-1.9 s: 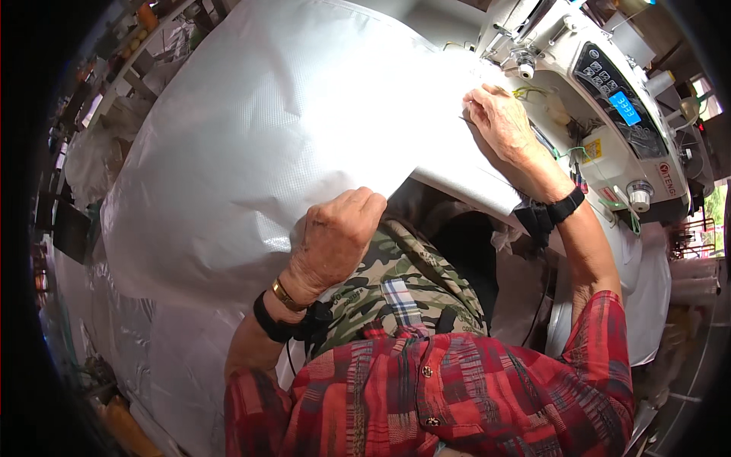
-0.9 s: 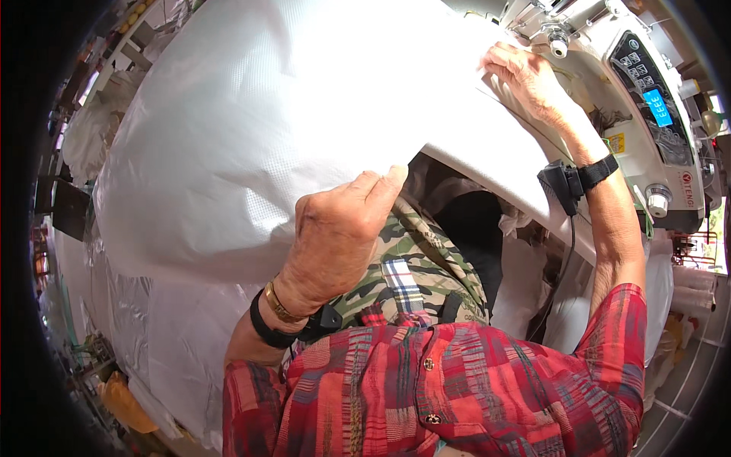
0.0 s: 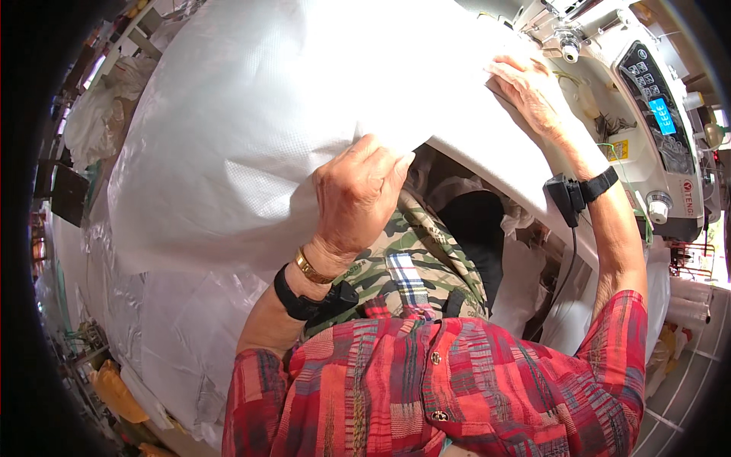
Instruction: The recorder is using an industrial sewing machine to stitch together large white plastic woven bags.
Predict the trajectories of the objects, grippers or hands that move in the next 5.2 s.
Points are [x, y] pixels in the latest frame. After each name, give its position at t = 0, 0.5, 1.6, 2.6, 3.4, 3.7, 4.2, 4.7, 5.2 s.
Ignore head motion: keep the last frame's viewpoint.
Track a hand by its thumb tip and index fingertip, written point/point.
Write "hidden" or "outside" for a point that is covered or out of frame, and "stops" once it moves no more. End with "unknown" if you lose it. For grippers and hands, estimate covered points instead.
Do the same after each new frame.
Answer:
large white woven bag with clear plastic liner: [291, 126] [290, 130] [305, 130] [310, 121] [316, 105] [313, 99] [305, 103] [308, 100] [310, 95]
left hand: [404, 161]/[399, 162] [388, 179]/[402, 152] [450, 215]/[449, 214] [451, 211]/[455, 201] [444, 190]/[452, 180] [447, 187]/[455, 178] [449, 183]/[454, 173] [447, 178]/[449, 169] [462, 163]/[462, 154]
right hand: [504, 80]/[491, 69] [511, 78]/[499, 68] [497, 77]/[504, 68] [493, 87]/[501, 76] [489, 84]/[493, 83] [489, 87]/[490, 89] [487, 86]/[490, 86] [490, 81]/[493, 85] [413, 150]/[423, 128]

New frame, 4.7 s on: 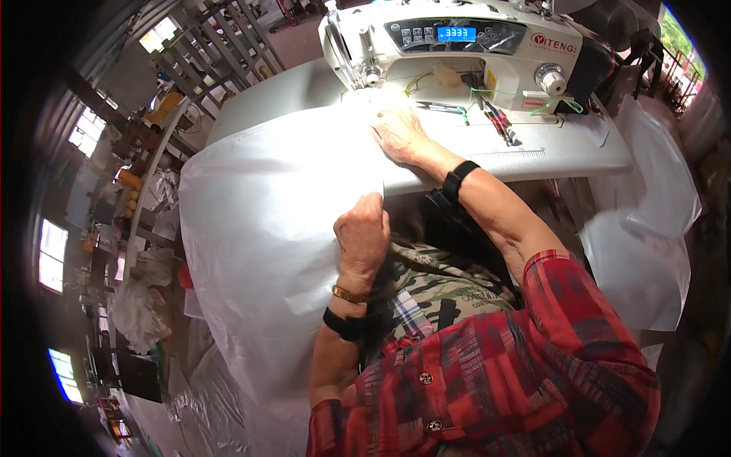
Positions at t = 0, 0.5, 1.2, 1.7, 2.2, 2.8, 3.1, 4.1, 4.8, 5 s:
large white woven bag with clear plastic liner: [276, 223] [272, 219] [272, 203] [273, 178] [272, 201] [276, 228] [277, 226] [302, 236] [300, 254] [298, 259]
left hand: [381, 213]/[377, 207] [370, 198]/[367, 193] [370, 191]/[366, 191] [365, 132]/[363, 133] [315, 191]/[300, 176] [298, 179]/[288, 164] [300, 178]/[289, 163] [376, 296]/[366, 282] [356, 340]/[348, 341] [357, 346]/[351, 347]
right hand: [372, 132]/[379, 132] [356, 212]/[354, 194] [378, 166]/[373, 151] [377, 149]/[370, 128] [378, 145]/[379, 130] [367, 256]/[360, 248] [372, 266]/[375, 259] [446, 268]/[424, 253] [403, 261]/[393, 251] [378, 264]/[356, 248]

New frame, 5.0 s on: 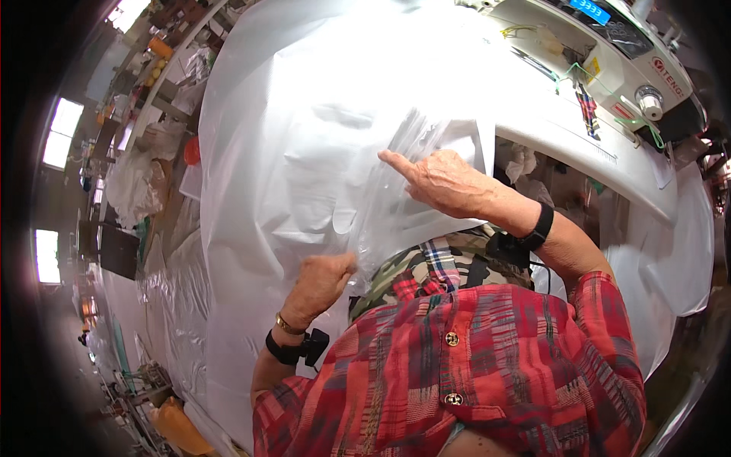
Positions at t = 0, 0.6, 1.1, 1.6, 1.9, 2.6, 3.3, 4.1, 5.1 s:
large white woven bag with clear plastic liner: [326, 154] [326, 184] [320, 183] [325, 165] [317, 174] [320, 187] [325, 184] [326, 182] [343, 124]
left hand: [355, 270]/[348, 269] [304, 323]/[302, 323] [353, 230]/[344, 213] [325, 216]/[323, 206] [246, 168]/[245, 164] [389, 242]/[387, 227] [375, 251]/[382, 229] [350, 213]/[353, 203] [368, 244]/[379, 230]
right hand: [413, 190]/[397, 163] [426, 250]/[430, 241] [426, 216]/[426, 199] [418, 197]/[410, 195] [403, 282]/[393, 282] [392, 285]/[397, 286] [391, 230]/[394, 239] [411, 261]/[411, 268] [381, 281]/[390, 273]

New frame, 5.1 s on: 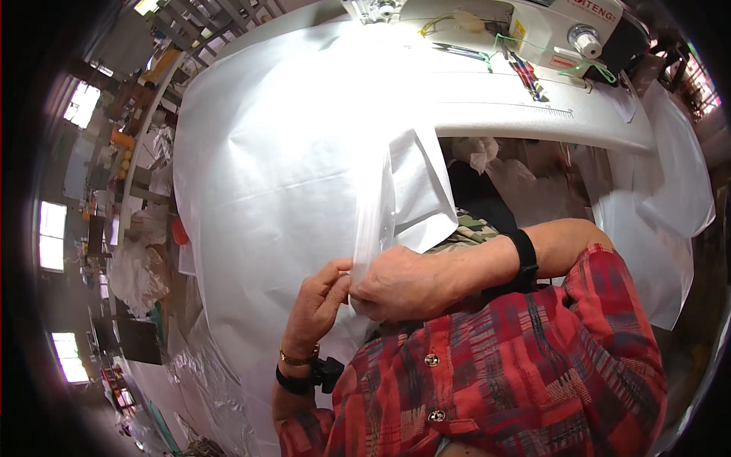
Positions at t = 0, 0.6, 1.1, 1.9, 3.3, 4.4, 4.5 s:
large white woven bag with clear plastic liner: [295, 177] [302, 200] [298, 210] [286, 203] [295, 168] [274, 201] [276, 208]
left hand: [352, 280]/[359, 264] [283, 242]/[286, 243] [327, 258]/[330, 253] [320, 254]/[321, 251] [352, 255]/[357, 256] [361, 267]/[362, 266] [358, 270]/[361, 267]
right hand: [373, 310]/[381, 300] [449, 253]/[450, 241] [418, 266]/[423, 261] [364, 288]/[356, 273] [389, 270]/[386, 255] [377, 201]/[370, 193] [377, 215]/[368, 210]

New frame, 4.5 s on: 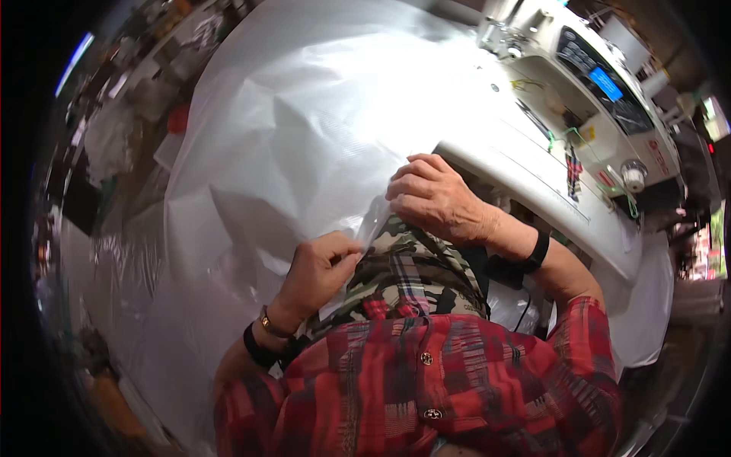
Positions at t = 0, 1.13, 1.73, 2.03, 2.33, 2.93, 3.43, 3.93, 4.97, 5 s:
large white woven bag with clear plastic liner: [308, 154] [298, 152] [304, 149] [309, 139] [321, 124] [324, 91] [320, 90] [335, 100] [369, 108] [370, 106]
left hand: [352, 254]/[357, 253] [344, 224]/[351, 208] [347, 237]/[360, 226] [387, 250]/[394, 248] [413, 247]/[399, 245] [440, 151]/[431, 151] [459, 95]/[454, 92] [377, 71]/[376, 70] [373, 75]/[375, 66] [372, 77]/[375, 67]
right hand: [400, 216]/[396, 206] [418, 153]/[422, 140] [443, 122]/[455, 95] [449, 94]/[460, 72] [457, 110]/[470, 103] [452, 119]/[469, 103] [463, 116]/[462, 93] [469, 112]/[473, 107] [463, 258]/[468, 256] [460, 260]/[465, 259]

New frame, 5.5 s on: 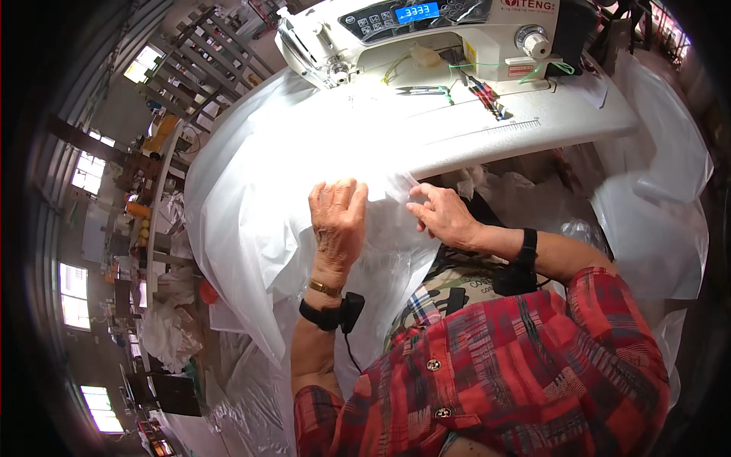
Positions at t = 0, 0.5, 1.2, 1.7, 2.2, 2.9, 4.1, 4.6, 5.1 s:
left hand: [360, 195]/[363, 185] [362, 186]/[361, 193] [383, 213]/[364, 221] [384, 247]/[378, 254] [374, 263]/[370, 274] [379, 185]/[376, 186] [352, 191]/[360, 207] [371, 192]/[373, 203] [364, 197]/[365, 206]
right hand: [411, 206]/[414, 203] [416, 202]/[419, 199] [427, 217]/[428, 204] [420, 219]/[421, 208] [411, 248]/[411, 248] [424, 226]/[426, 237] [397, 278]/[390, 262] [403, 234]/[412, 227] [384, 253]/[387, 243]

